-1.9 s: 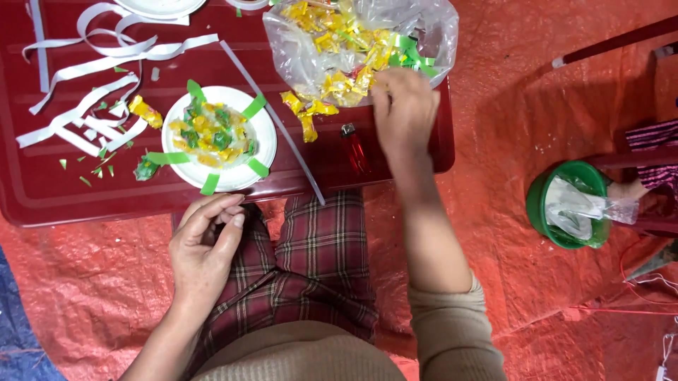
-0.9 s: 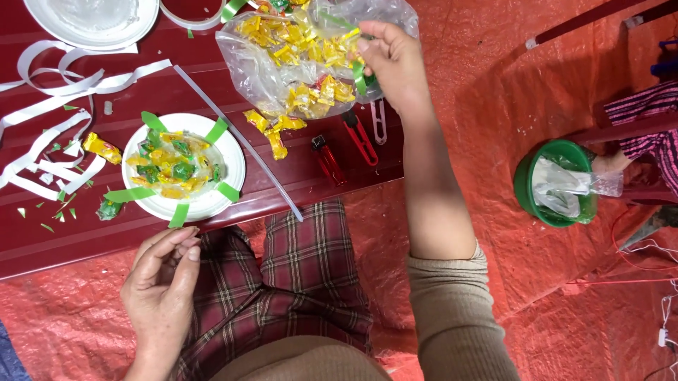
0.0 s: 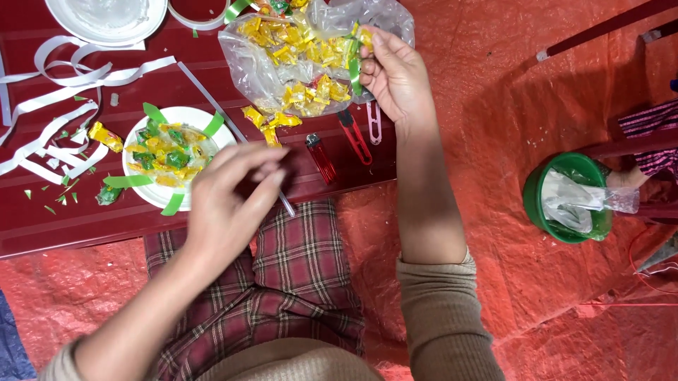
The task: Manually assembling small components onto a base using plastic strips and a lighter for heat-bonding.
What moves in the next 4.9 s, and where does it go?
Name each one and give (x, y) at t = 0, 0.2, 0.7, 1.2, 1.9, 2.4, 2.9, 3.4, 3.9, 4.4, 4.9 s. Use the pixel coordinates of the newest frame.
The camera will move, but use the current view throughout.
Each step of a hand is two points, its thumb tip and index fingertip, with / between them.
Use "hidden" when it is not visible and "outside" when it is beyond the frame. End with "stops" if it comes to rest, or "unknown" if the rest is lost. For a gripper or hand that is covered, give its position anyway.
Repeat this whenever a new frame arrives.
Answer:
yellow wrapped candy: (366, 38) (370, 29) (402, 27) (377, 140) (252, 233) (238, 266) (226, 255) (231, 265) (235, 292) (244, 295) (234, 289)
left hand: (279, 178)/(283, 154) (315, 103)/(326, 74) (362, 35)/(371, 31) (368, 146)/(372, 113) (241, 246)/(232, 224) (237, 263)/(237, 253) (225, 251)/(225, 240) (230, 261)/(219, 249) (231, 285)/(227, 294) (231, 300)/(221, 285) (231, 286)/(226, 290)
right hand: (377, 40)/(365, 25) (387, 27)/(372, 20) (429, 24)/(408, 32) (387, 114)/(389, 127) (268, 218)/(257, 213) (230, 266)/(232, 260) (238, 255)/(225, 252) (231, 261)/(227, 257) (239, 285)/(235, 286) (253, 284)/(254, 281) (237, 283)/(232, 279)

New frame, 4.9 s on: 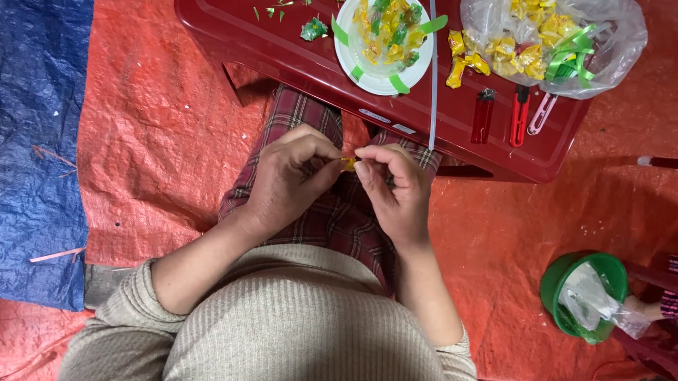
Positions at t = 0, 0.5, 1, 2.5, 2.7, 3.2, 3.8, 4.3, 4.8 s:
yellow wrapped candy: (347, 164) (353, 160) (344, 151) (339, 124) (324, 85) outside outside (351, 15) (352, 1)
left hand: (340, 161)/(341, 160) (347, 169)/(354, 151) (337, 155)/(341, 140) (332, 130)/(348, 100) (317, 96)/(330, 69) outside (336, 1)/outside (336, 21)/(354, 8) (340, 8)/outside
right hand: (357, 161)/(355, 155) (360, 158)/(361, 155) (352, 149)/(350, 143) (344, 130)/(349, 124) (347, 109)/(345, 106) (408, 130)/(410, 119) (430, 136)/(433, 129) (430, 137)/(433, 129) (423, 141)/(428, 127)

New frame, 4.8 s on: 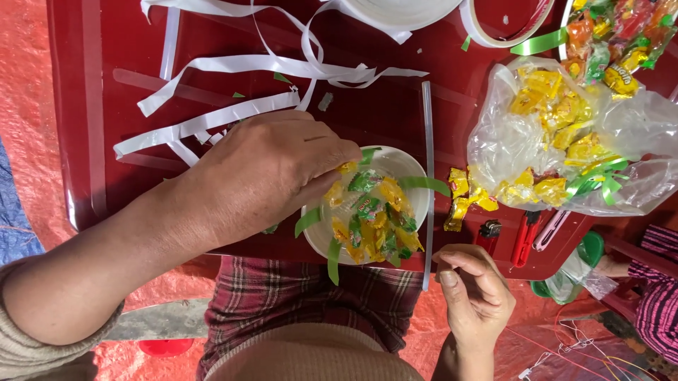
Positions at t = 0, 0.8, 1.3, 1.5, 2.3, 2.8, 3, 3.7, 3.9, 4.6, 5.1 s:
yellow wrapped candy: (347, 167) hidden hidden hidden hidden hidden hidden hidden hidden (347, 209) (346, 212)
left hand: (332, 177)/(347, 163) (337, 229)/(353, 206) (331, 235)/(356, 208) (332, 236)/(357, 209) (331, 233)/(355, 204) (333, 232)/(357, 204) (330, 230)/(356, 203) (332, 227)/(354, 205) (332, 225)/(350, 208) (333, 220)/(347, 201) (337, 219)/(354, 200)
right hand: (438, 272)/(444, 256) (442, 272)/(447, 257) (441, 271)/(447, 257) (440, 271)/(446, 257) (442, 272)/(448, 257) (440, 272)/(446, 257) (439, 273)/(446, 257) (427, 266)/(436, 244) stops

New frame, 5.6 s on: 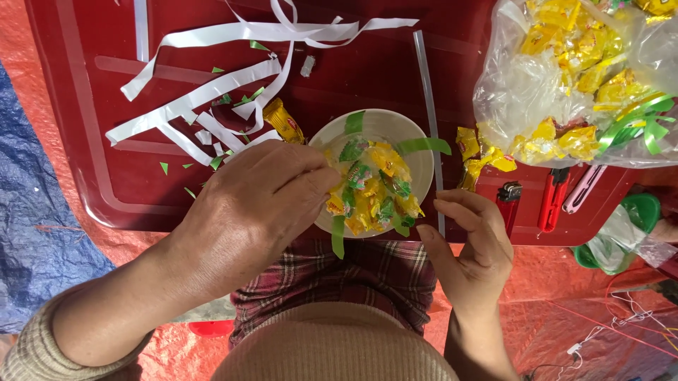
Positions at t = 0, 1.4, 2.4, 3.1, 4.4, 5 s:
yellow wrapped candy: hidden (326, 185) (310, 189) (313, 190) (329, 180) (329, 180)
left hand: (320, 192)/(335, 180) (314, 207)/(329, 173) (298, 195)/(320, 177) (301, 185)/(315, 176) (297, 177)/(326, 154) (234, 188)/(239, 154)
right hand: (419, 233)/(438, 207) (432, 164)/(426, 148) (426, 221)/(427, 188) (441, 240)/(452, 206) (475, 241)/(490, 213) (475, 240)/(490, 219)

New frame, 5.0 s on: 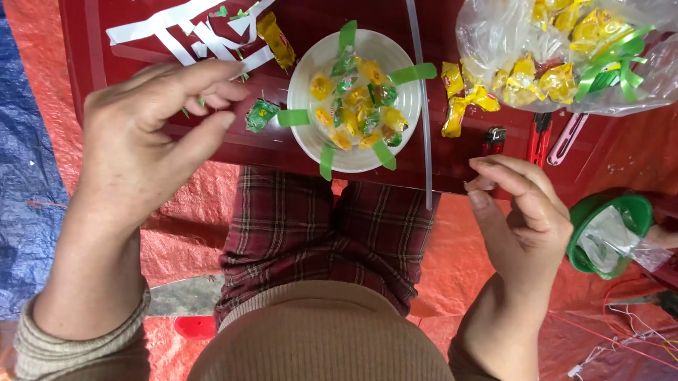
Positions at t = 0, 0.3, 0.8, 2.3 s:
green wrapped candy: (261, 114) (261, 114) (261, 114) (352, 212)
left hand: (229, 115)/(234, 68) (202, 134)/(194, 89) (212, 146)/(208, 117) (362, 254)/(362, 232)
right hand: (468, 195)/(481, 166) (455, 198)/(461, 171) (452, 193)/(455, 178) (358, 240)/(368, 227)

